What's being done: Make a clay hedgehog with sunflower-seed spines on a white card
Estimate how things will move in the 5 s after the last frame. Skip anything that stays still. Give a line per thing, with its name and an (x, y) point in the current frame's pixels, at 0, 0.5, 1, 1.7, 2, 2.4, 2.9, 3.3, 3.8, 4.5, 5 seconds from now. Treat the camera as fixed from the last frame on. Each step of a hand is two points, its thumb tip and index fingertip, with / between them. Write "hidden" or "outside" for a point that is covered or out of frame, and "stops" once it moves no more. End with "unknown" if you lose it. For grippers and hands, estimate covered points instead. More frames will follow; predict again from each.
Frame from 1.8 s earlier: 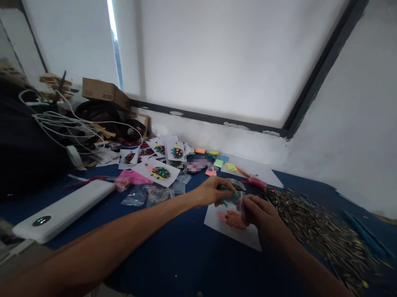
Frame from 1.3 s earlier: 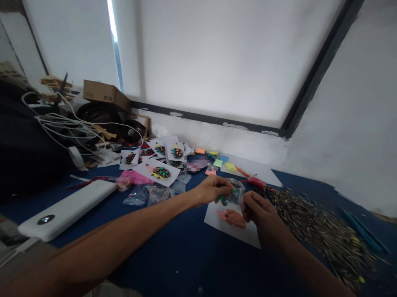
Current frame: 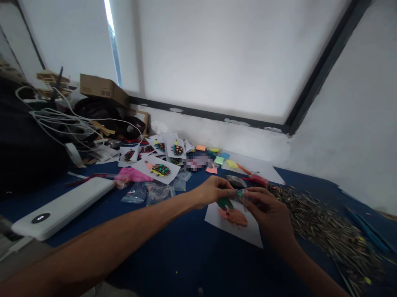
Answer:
small clear bag of green clay: (231, 200) (231, 204) (227, 187) hidden hidden hidden hidden hidden hidden hidden (228, 189)
left hand: (241, 194)/(235, 196) (240, 197)/(239, 202) (223, 182)/(227, 181) (250, 197)/(241, 209) (245, 203)/(241, 207) (246, 191)/(234, 200) (245, 185)/(247, 216) (245, 180)/(249, 212) (249, 197)/(244, 216) (237, 196)/(236, 204) (212, 206)/(222, 205)
right hand: (242, 199)/(240, 197) (239, 201)/(240, 203) (248, 190)/(246, 193) (240, 198)/(245, 205) (234, 205)/(243, 204) (237, 202)/(239, 201) (235, 202)/(239, 196) (234, 204)/(236, 196) (235, 201)/(240, 192) (241, 199)/(238, 200) (230, 206)/(228, 210)

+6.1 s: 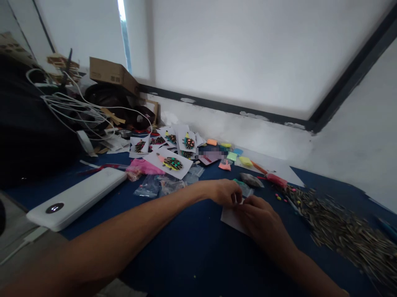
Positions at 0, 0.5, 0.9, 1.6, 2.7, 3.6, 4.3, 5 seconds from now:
left hand: (227, 206)/(239, 207) (228, 206)/(238, 206) (227, 206)/(239, 205) (227, 203)/(239, 206) (235, 198)/(238, 203) (235, 196)/(238, 198) (234, 191)/(242, 190) (245, 181)/(252, 177)
right hand: (238, 210)/(232, 212) (246, 214)/(232, 210) (249, 216)/(233, 206) (274, 202)/(264, 202) (272, 211)/(258, 205) (266, 214)/(255, 207) (262, 215)/(252, 208) (294, 203)/(289, 203)

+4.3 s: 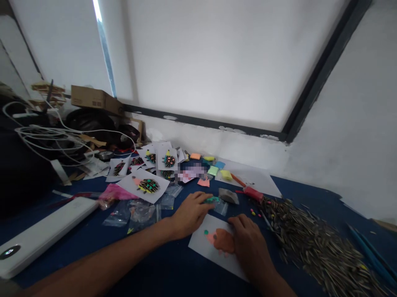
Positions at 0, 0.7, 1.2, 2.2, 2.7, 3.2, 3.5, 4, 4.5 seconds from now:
bag of red clay: (253, 194) (253, 194) (253, 194) (253, 194) (259, 198) (265, 203) (283, 205) (283, 204) (283, 207)
left hand: (206, 210)/(215, 207) (220, 197)/(228, 192) (223, 196)/(224, 198) (216, 217)/(218, 219) stops
right hand: (235, 232)/(227, 225) (265, 217)/(262, 216) (270, 218)/(265, 217) (264, 213)/(261, 214) unknown

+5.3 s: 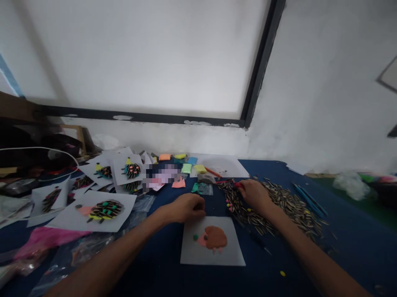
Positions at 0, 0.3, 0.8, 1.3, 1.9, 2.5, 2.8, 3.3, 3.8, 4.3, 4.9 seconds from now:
bag of red clay: (235, 183) (228, 182) (215, 187) stops
dark blue sculpting tool: (252, 234) (252, 234) (252, 234) (252, 235) (240, 207) (247, 202) (251, 199) (249, 200) hidden hidden hidden

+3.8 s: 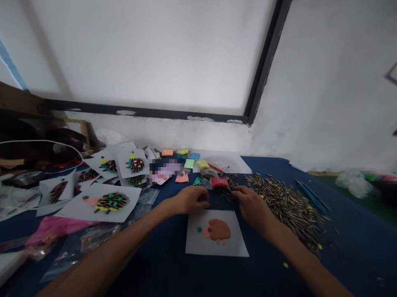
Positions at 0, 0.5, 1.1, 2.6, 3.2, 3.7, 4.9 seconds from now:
dark striped sunflower seed: hidden hidden hidden (222, 210) (222, 214) (216, 218) (215, 218)
left hand: (207, 206)/(206, 205) (206, 205)/(206, 205) (204, 211)/(205, 210) (203, 211)/(206, 211) (201, 210)/(206, 210) (202, 211)/(211, 213) (205, 211)/(211, 215)
right hand: (243, 199)/(230, 194) (254, 197)/(250, 199) (242, 200)/(239, 204) (224, 211)/(219, 212) (226, 211)/(223, 218) (220, 214)/(214, 218) (218, 215)/(215, 220)

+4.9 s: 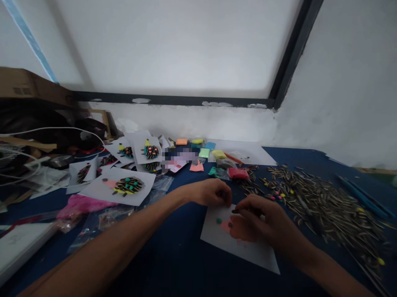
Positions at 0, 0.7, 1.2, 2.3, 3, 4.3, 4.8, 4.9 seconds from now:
left hand: (223, 204)/(229, 209) (229, 209)/(229, 210) (229, 211)/(230, 211) (233, 217)/(229, 212) (225, 210)/(229, 213) (228, 203)/(233, 205) stops
right hand: (239, 210)/(235, 215) (238, 213)/(233, 219) (238, 212)/(233, 219) (238, 212)/(231, 218) (238, 212)/(234, 222) (251, 195)/(245, 195) (252, 196)/(251, 203) (252, 197)/(251, 204)

